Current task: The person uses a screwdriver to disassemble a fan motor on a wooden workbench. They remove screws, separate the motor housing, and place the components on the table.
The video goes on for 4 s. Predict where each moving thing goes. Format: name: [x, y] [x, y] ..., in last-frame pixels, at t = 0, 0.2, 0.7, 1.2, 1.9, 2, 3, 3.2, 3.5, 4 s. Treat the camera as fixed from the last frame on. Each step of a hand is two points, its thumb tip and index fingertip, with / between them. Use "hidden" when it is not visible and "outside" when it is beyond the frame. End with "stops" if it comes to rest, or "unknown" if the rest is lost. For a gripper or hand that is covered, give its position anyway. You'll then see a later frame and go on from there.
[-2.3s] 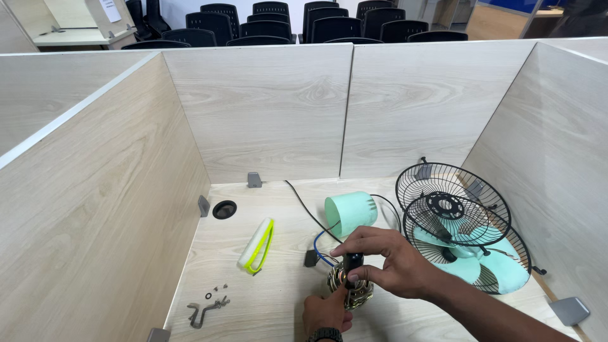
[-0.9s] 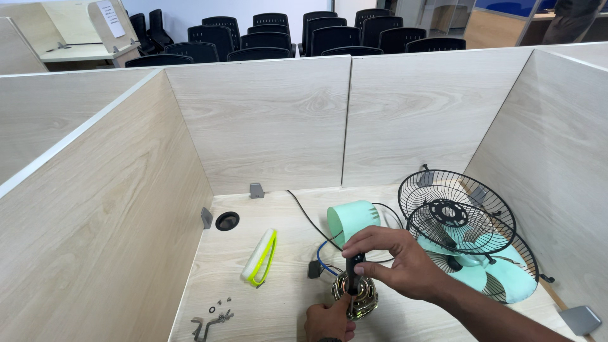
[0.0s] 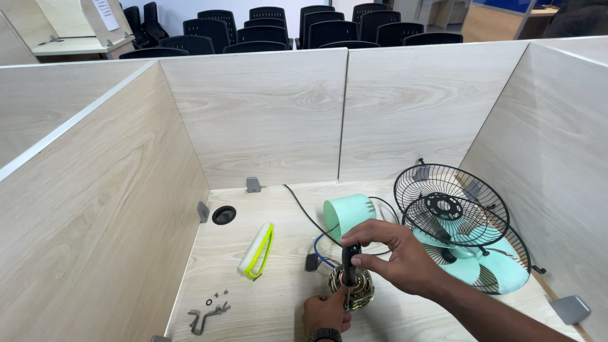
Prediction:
right hand: [352, 266]/[342, 245] [352, 264]/[342, 242] [343, 268]/[341, 247] [345, 267]/[332, 249] [342, 267]/[334, 250] [346, 266]/[334, 249] [353, 264]/[339, 250] [342, 261]/[347, 253] [346, 261]/[342, 248] [340, 257]/[349, 250]

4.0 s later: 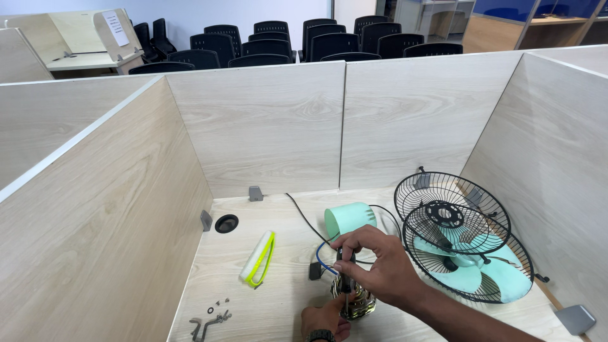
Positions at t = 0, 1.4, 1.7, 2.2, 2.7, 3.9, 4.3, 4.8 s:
right hand: [338, 266]/[346, 259] [359, 270]/[354, 267] [346, 274]/[344, 254] [346, 276]/[345, 262] [345, 275]/[337, 260] [341, 275]/[336, 260] [344, 275]/[338, 258] [352, 271]/[338, 261]

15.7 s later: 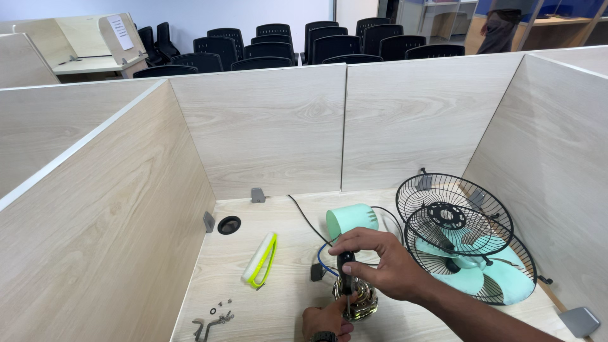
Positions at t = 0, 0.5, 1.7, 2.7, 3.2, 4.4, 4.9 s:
black-handled screwdriver: [346, 276] [343, 276] [349, 261] [392, 261] [398, 259] [395, 263] [352, 262]
left hand: [356, 294]/[342, 314] [357, 293]/[336, 314] [349, 290]/[341, 308] [362, 334]/[347, 330] [352, 332]/[341, 318] [375, 336]/[372, 335] [300, 328]/[297, 332]
right hand: [345, 273]/[331, 256] [345, 270]/[333, 256] [348, 258]/[342, 226] [399, 258]/[393, 229] [402, 257]/[397, 230] [398, 263]/[392, 236] [352, 263]/[346, 236]

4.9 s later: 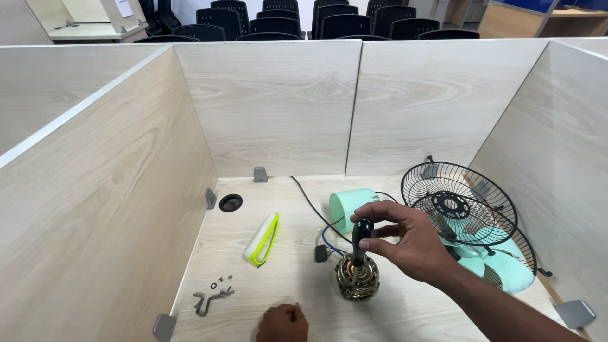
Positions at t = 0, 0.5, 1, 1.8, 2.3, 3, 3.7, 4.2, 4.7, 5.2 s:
black-handled screwdriver: [360, 245] [332, 220] [363, 210] [350, 234] [350, 237] [339, 245] [347, 249] [348, 256] [350, 258] [347, 250]
metal fan motor with wires: [357, 276] [357, 276] [355, 273] [361, 284] [366, 286] [362, 286] [361, 291] [363, 286] [358, 279] [350, 271]
left hand: [297, 309]/[293, 312] [253, 288]/[250, 291] [344, 278]/[337, 259] [339, 275]/[339, 285] [342, 280]/[344, 286] [346, 268]/[343, 282] [348, 277]/[341, 283] [346, 278]/[348, 286] [351, 271]/[343, 282] [343, 267]/[340, 278]
right hand: [360, 247]/[355, 219] [337, 215]/[334, 190] [371, 206]/[371, 180] [355, 234]/[354, 210] [353, 236]/[349, 210] [340, 247]/[337, 226] [337, 253]/[339, 233] [345, 259]/[344, 241] [341, 261]/[344, 244] [335, 255]/[339, 239]

